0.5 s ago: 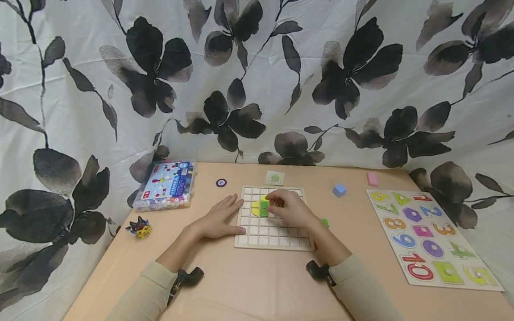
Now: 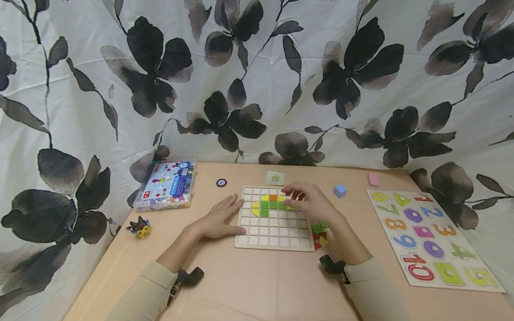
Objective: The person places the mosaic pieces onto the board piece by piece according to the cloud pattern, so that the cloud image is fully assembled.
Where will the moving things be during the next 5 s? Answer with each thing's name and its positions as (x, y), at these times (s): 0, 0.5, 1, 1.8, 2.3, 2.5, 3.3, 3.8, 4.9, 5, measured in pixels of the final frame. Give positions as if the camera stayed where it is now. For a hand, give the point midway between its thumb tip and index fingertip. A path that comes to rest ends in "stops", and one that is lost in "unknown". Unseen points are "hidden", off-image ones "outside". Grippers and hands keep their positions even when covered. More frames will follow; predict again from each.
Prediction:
green square tile: (324, 225) (324, 225) (324, 225) (323, 223) (323, 219) (323, 218) (318, 208) (307, 202) (279, 206) (278, 207)
right hand: (282, 199) (305, 198) (317, 212) (321, 226) (320, 221) (320, 219) (320, 207) (309, 203) (278, 210) (277, 211)

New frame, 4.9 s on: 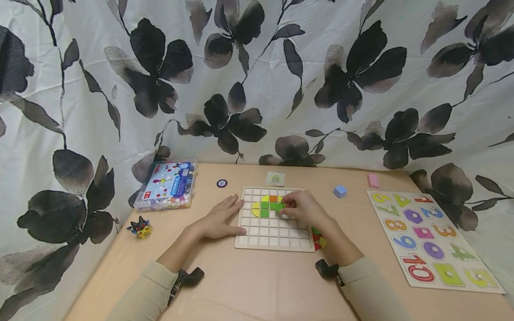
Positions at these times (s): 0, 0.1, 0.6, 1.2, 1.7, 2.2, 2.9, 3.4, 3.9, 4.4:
right hand: (279, 211) (278, 211) (274, 215) (273, 217) (274, 215) (281, 206) (306, 201) (312, 214) (315, 229) (314, 232)

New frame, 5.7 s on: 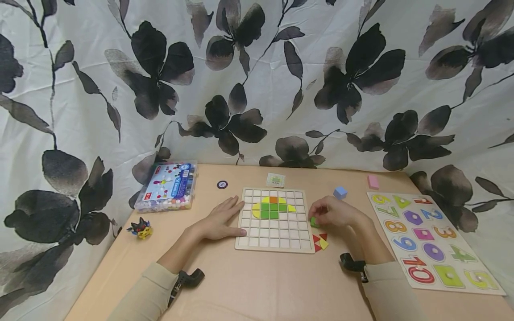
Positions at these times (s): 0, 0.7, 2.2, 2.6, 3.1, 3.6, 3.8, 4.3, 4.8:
green square tile: (313, 221) (302, 202) (284, 213) stops
right hand: (312, 221) (304, 203) (283, 216) (282, 218) (283, 218) (289, 211) (296, 210) (310, 217) (316, 235)

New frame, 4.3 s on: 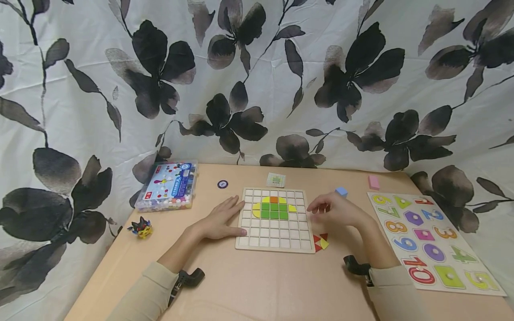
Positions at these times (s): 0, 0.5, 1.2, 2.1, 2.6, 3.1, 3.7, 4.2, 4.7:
yellow quarter-circle tile: (324, 243) (324, 243) (322, 242) (322, 239) (316, 227) (310, 208) (299, 205) (295, 206) (292, 211)
right hand: (310, 216) (317, 235) (322, 243) (323, 241) (316, 230) (308, 208) (295, 204) (293, 206) (291, 212)

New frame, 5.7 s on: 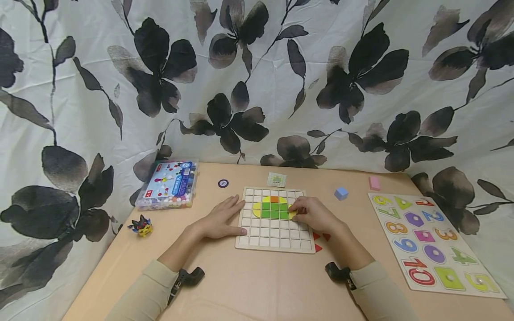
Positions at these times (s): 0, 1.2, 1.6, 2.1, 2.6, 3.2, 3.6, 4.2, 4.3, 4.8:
red triangle tile: (326, 237) (326, 237) (326, 237) (326, 237) (327, 237) (325, 231) (324, 227) (318, 215) (317, 213) (309, 208)
right hand: (288, 217) (298, 207) (310, 211) (321, 223) (325, 239) (325, 235) (323, 229) (319, 214) (318, 213) (310, 209)

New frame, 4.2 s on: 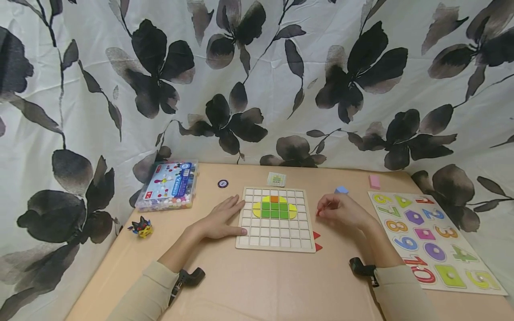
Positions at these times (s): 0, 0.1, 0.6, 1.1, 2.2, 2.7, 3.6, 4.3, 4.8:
red triangle tile: (318, 214) (317, 212) (309, 207) (294, 205) (267, 221) stops
right hand: (319, 214) (318, 212) (310, 209) (293, 207) (267, 223) (265, 225) (263, 225) (265, 221) (278, 211)

